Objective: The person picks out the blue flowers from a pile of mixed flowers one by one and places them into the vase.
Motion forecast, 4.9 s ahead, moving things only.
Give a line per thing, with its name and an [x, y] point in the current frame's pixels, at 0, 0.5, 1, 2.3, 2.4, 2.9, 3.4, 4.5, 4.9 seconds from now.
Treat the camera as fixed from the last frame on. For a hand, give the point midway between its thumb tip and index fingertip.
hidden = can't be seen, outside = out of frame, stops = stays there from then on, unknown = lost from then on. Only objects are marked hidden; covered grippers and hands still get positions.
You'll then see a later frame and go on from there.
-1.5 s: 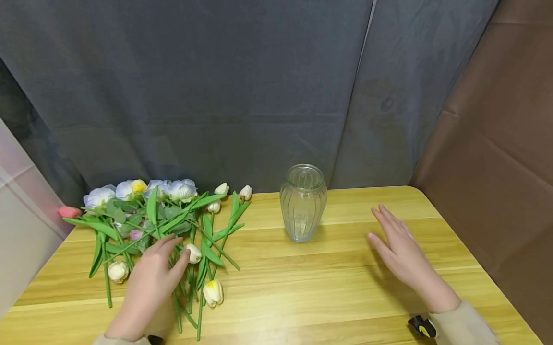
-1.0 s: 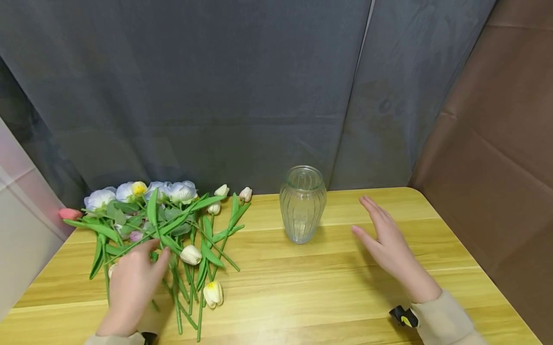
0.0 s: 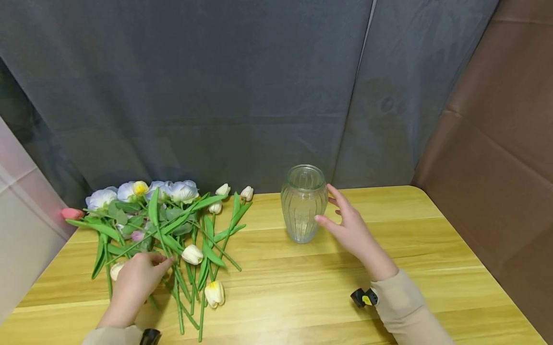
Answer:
yellow tulip: [158, 230] [161, 229] [160, 228] [122, 232] [122, 232] [124, 233] [129, 234] stops
left hand: [163, 262] [159, 265] [159, 258] [128, 259] [129, 261] [129, 264] [134, 254] [194, 242] [201, 242]

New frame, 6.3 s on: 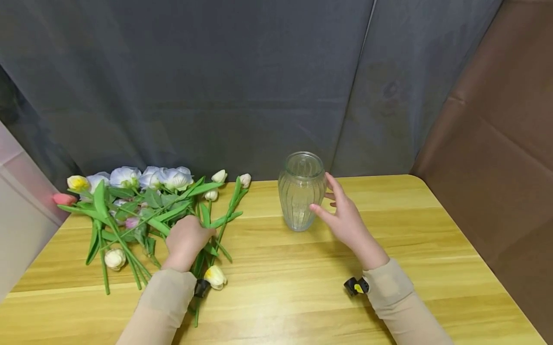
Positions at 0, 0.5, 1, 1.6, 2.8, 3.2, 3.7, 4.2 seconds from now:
pale blue rose: [168, 209] [170, 206] [173, 201] [181, 190] [180, 150] [193, 145] [208, 153] [223, 154]
left hand: [199, 233] [194, 224] [186, 213] [187, 206] [193, 184] [202, 184] [211, 193] [220, 198]

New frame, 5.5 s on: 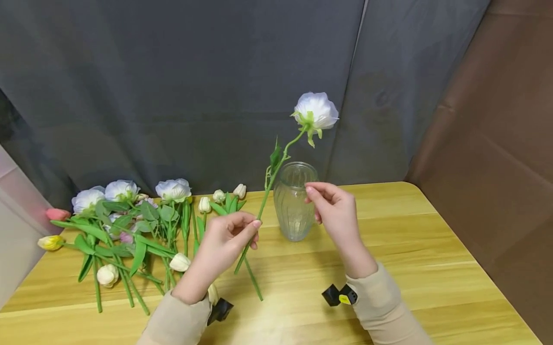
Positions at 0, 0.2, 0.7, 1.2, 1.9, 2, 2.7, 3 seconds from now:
pale blue rose: [276, 172] [283, 177] [305, 179] [316, 178] [352, 159] [356, 155] [377, 136] [379, 135]
left hand: [250, 225] [255, 229] [259, 234] [256, 231] [244, 229] [243, 230] [252, 210] [265, 196]
right hand: [294, 188] [289, 187] [292, 188] [304, 183] [343, 158] [348, 153] [365, 135] [366, 134]

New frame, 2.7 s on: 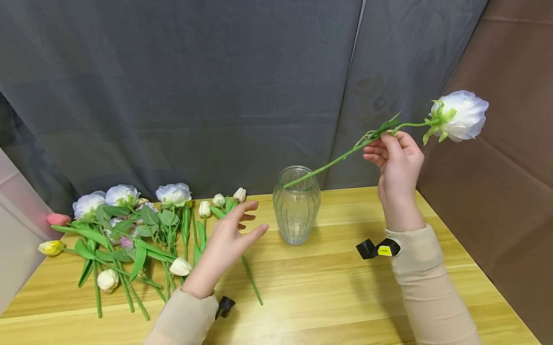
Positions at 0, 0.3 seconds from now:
left hand: [252, 213] [265, 199]

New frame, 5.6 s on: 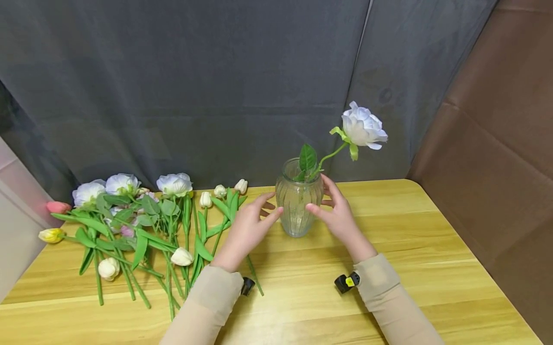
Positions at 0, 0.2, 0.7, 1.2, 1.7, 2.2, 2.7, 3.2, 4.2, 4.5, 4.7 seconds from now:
pale blue rose: [171, 223] [171, 223] [171, 223] [171, 223] [171, 223] [171, 214] [170, 221] [169, 221] [177, 217] stops
left hand: [268, 199] [257, 206] [219, 202] [185, 200] [167, 207] [161, 219] [156, 229] [159, 230] [169, 210] stops

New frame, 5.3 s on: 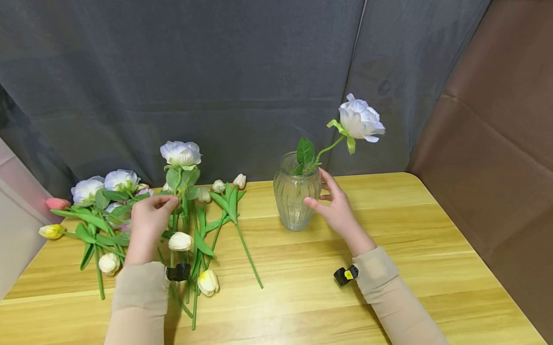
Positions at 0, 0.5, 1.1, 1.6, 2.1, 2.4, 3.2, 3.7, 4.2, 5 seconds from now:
pale blue rose: [183, 207] [170, 202] [160, 200] [151, 197] [151, 191] [160, 190] [182, 188] [190, 187] [200, 188] [217, 190]
left hand: [166, 197] [159, 190] [148, 183] [137, 182] [135, 182] [144, 183] [165, 181] [175, 180] [185, 180] [203, 183]
right hand: [299, 182] [299, 182] [300, 182] [299, 182] [299, 182] [299, 182] [299, 182] [304, 179] [317, 177] [265, 214]

